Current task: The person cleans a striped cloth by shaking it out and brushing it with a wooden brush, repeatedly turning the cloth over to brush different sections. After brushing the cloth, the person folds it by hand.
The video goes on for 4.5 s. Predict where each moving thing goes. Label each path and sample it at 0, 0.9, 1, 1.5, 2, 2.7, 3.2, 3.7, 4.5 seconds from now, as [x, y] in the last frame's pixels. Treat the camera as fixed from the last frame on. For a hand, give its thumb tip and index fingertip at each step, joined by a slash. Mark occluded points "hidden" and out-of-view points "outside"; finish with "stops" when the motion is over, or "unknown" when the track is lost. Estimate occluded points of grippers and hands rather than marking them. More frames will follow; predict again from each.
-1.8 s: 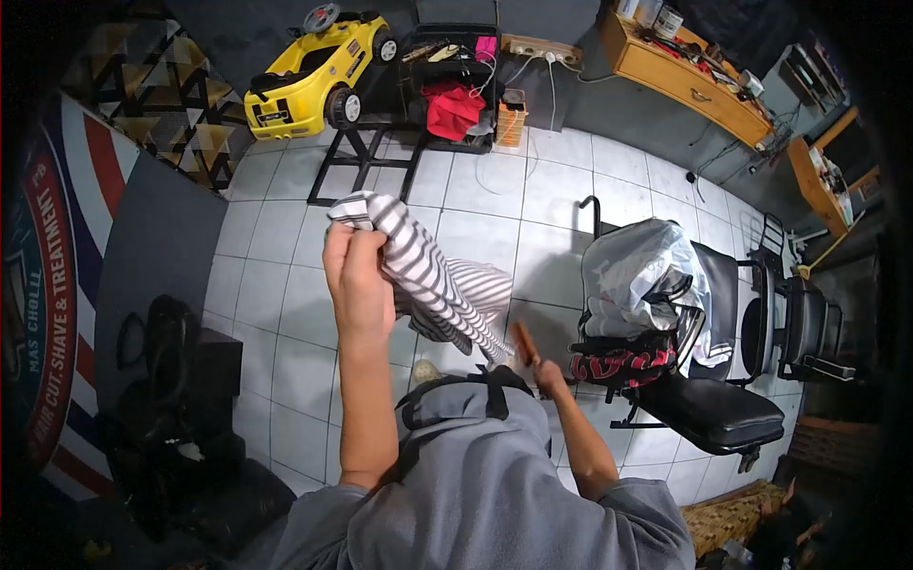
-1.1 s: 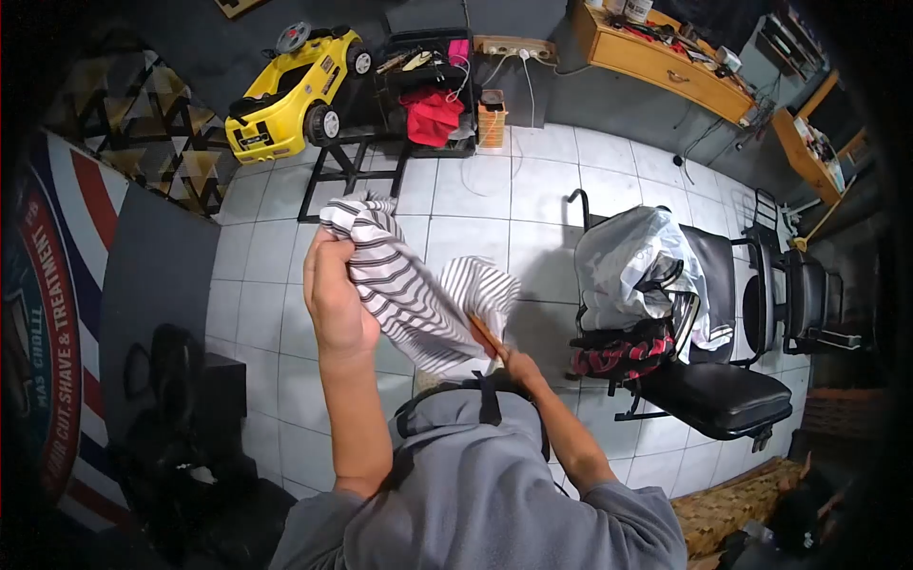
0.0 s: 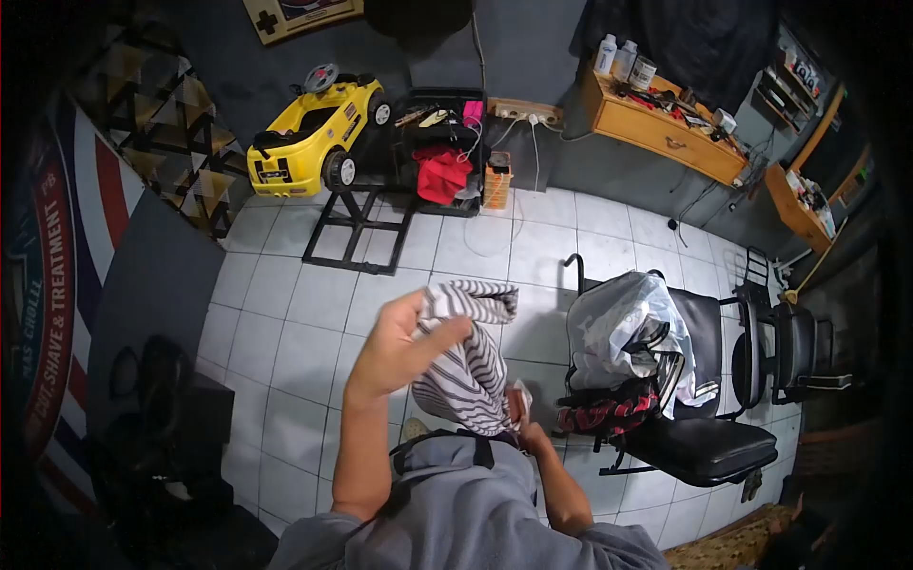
striped cloth: [468, 363] [451, 402] [460, 407] [496, 347] [483, 343] [418, 359] [365, 284] [413, 344] [361, 349]
wooden brush: [518, 408] [510, 396] [529, 363] [571, 279] [617, 263] [513, 362] [513, 353] [513, 341] [502, 410]
left hand: [455, 311]/[455, 322] [475, 359]/[472, 367] [491, 382]/[482, 386] [492, 420]/[480, 388] [458, 347]/[470, 363] [389, 306]/[408, 313] [420, 290]/[432, 293] [385, 271]/[405, 297] [297, 279]/[315, 261]
right hand: [520, 416]/[516, 426] [513, 409]/[523, 420] [519, 387]/[521, 404] [529, 327]/[540, 327] [601, 322]/[560, 334] [528, 379]/[514, 397] [467, 382]/[458, 384] [525, 364]/[515, 389] [508, 419]/[514, 425]

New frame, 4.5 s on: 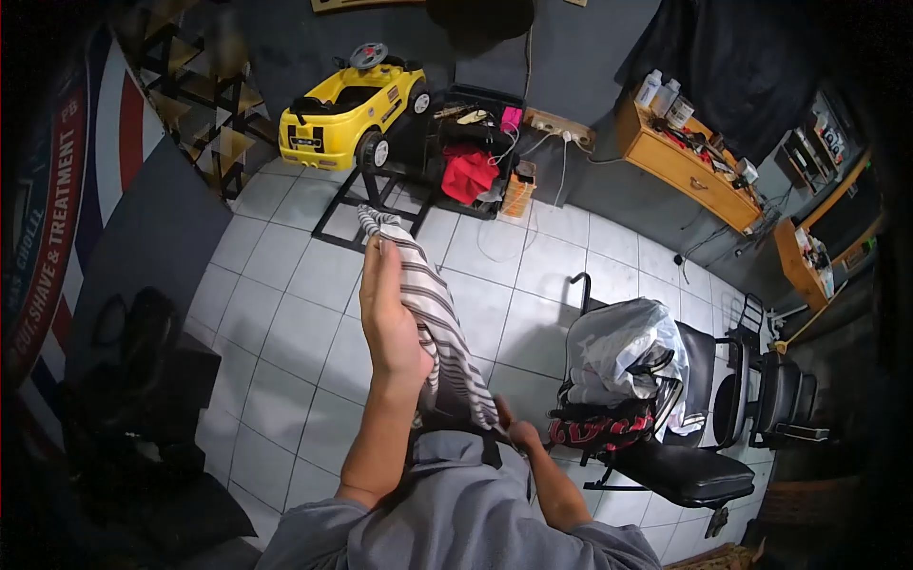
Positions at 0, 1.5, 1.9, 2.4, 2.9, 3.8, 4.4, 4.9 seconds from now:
striped cloth: [439, 331] [467, 326] [445, 342] [447, 322] [452, 338] [432, 356] [428, 345] [452, 324]
wooden brush: [502, 413] hidden [492, 394] [498, 369] [506, 335] [501, 363] [486, 417] [504, 280]
left hand: [382, 247]/[402, 231] [433, 263]/[436, 261] [392, 265]/[391, 256] [415, 277]/[405, 261] [398, 271]/[391, 266] [378, 262]/[373, 257] [378, 258]/[370, 256] [427, 286]/[408, 279]
right hand: [507, 423]/[511, 429] [476, 374]/[473, 388] [497, 402]/[501, 410] [459, 385]/[453, 389] [514, 361]/[501, 381] [514, 387]/[514, 402] [482, 424]/[490, 423] [457, 367]/[481, 339]

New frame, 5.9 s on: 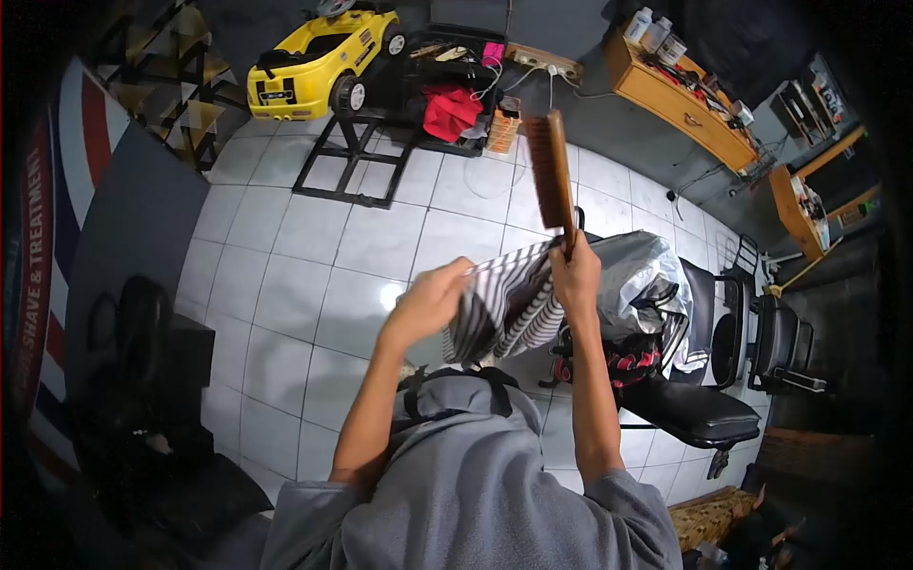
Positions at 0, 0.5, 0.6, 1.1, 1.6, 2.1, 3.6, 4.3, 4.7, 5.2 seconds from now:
striped cloth: [506, 302] [503, 322] [496, 323] [508, 299] [513, 308] [467, 306] [347, 271] [482, 169] [523, 152] [521, 128]
wooden brush: [552, 178] [591, 235] [536, 258] [518, 291] [495, 320] [530, 272] [456, 345] [454, 212] [523, 278] [487, 231]
left hand: [468, 274]/[466, 278] [526, 242]/[527, 260] [530, 230]/[535, 240] [509, 230]/[516, 244] [509, 234]/[509, 255] [456, 230]/[461, 255] [318, 196]/[329, 195] [448, 115]/[451, 114] [473, 101]/[468, 117] [475, 60]/[483, 81]
right hand: [556, 249]/[568, 249] [575, 282]/[543, 288] [526, 304]/[501, 313] [533, 314]/[525, 341] [494, 317]/[495, 332] [542, 307]/[527, 334] [466, 355]/[480, 362] [487, 249]/[480, 269] [534, 290]/[542, 307] [496, 238]/[493, 260]

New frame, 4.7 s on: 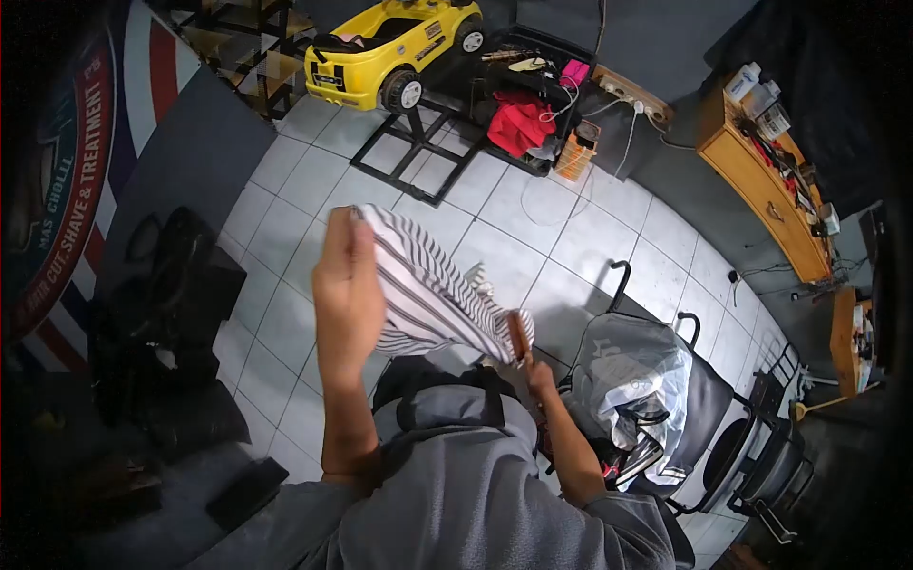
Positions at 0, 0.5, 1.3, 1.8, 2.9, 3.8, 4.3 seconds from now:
striped cloth: [428, 292] [397, 283] [355, 264] [285, 265] [326, 289] [350, 297] [387, 327]
wooden brush: [519, 338] [460, 304] [473, 349] [478, 365] [492, 327] [511, 347] [447, 258]
left hand: [368, 222]/[374, 231] [357, 173]/[374, 200] [347, 185]/[356, 201] [238, 180]/[258, 183] [330, 241]/[309, 166] [331, 242]/[321, 168] [393, 246]/[385, 191]
right hand: [525, 356]/[529, 372] [461, 319]/[460, 334] [423, 300]/[415, 320] [484, 374]/[498, 379] [495, 350]/[498, 368] [504, 363]/[511, 377] [440, 324]/[432, 344]

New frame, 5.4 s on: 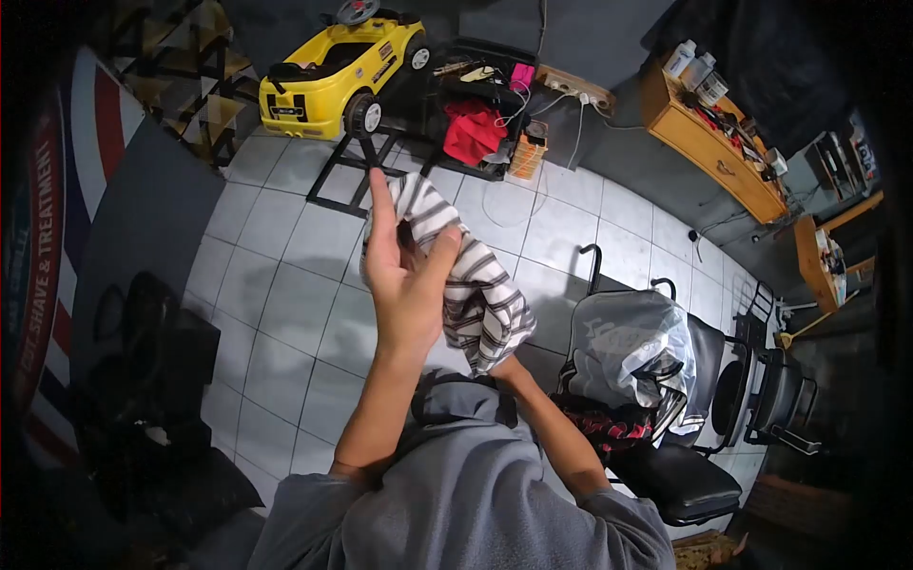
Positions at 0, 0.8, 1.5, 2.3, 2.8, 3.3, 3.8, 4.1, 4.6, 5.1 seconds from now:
striped cloth: [474, 285] [508, 260] [469, 279] [522, 305] [506, 310] [483, 302] [484, 273] [501, 273] [488, 208] [481, 282]
wooden brush: hidden hidden [517, 237] [593, 205] [555, 259] [530, 293] [492, 348] [524, 359] [521, 242] [512, 360]
left hand: [454, 233]/[386, 178] [485, 200]/[405, 169] [441, 226]/[409, 187] [474, 278]/[454, 289] [531, 248]/[516, 269] [496, 251]/[492, 254] [494, 204]/[484, 217] [492, 220]/[492, 216] [529, 239]/[520, 248] [453, 185]/[464, 188]
right hand: [471, 345]/[468, 321] [476, 324]/[479, 345] [487, 323]/[500, 291] [573, 270]/[576, 274] [505, 327]/[502, 328] [536, 320]/[522, 341] [495, 349]/[499, 354] [528, 371]/[530, 382] [521, 307]/[505, 317] [520, 371]/[524, 380]

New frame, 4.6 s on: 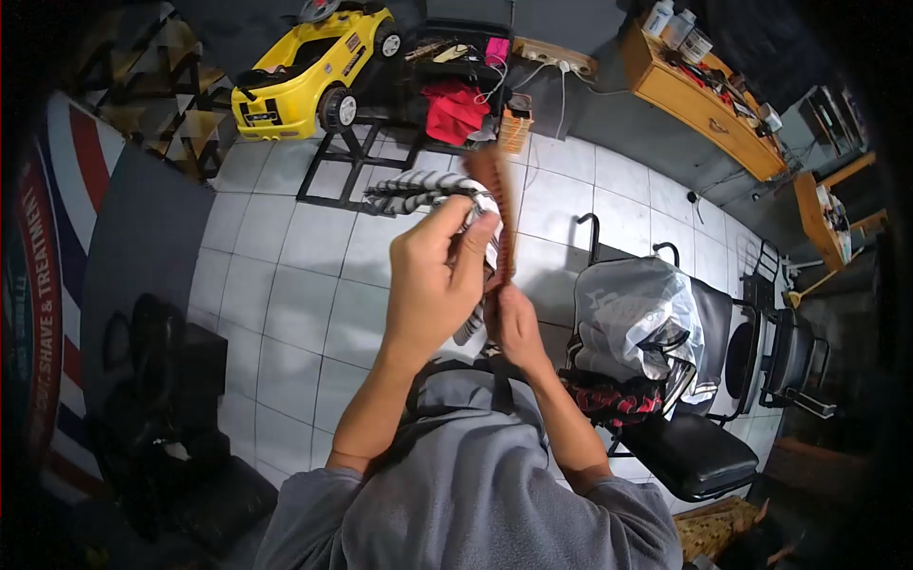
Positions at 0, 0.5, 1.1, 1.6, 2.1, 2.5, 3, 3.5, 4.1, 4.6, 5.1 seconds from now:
striped cloth: [439, 192] [432, 275] [442, 269] [447, 278] [389, 190] [439, 255] [382, 212] [359, 218] [426, 314] [404, 332] [385, 333]
wooden brush: [496, 221] [513, 341] [467, 316] [518, 245] [470, 320] [519, 300] [509, 296] [499, 292] [480, 247] [475, 264] [447, 277]
left hand: [488, 220]/[482, 230] [388, 175]/[403, 176] [397, 186]/[403, 187] [382, 212]/[388, 206] [380, 206]/[388, 188] [373, 219]/[381, 203] [454, 206]/[462, 185] [396, 213]/[405, 202] [455, 344]/[450, 346] [416, 355]/[414, 362] [372, 349]/[373, 350]
right hand: [503, 290]/[489, 301] [522, 351]/[527, 359] [471, 323]/[476, 329] [523, 289]/[508, 305] [478, 333]/[484, 337] [522, 317]/[525, 327] [432, 304]/[429, 300] [494, 317]/[502, 327] [452, 332]/[478, 324] [442, 341]/[465, 341] [424, 340]/[434, 345]

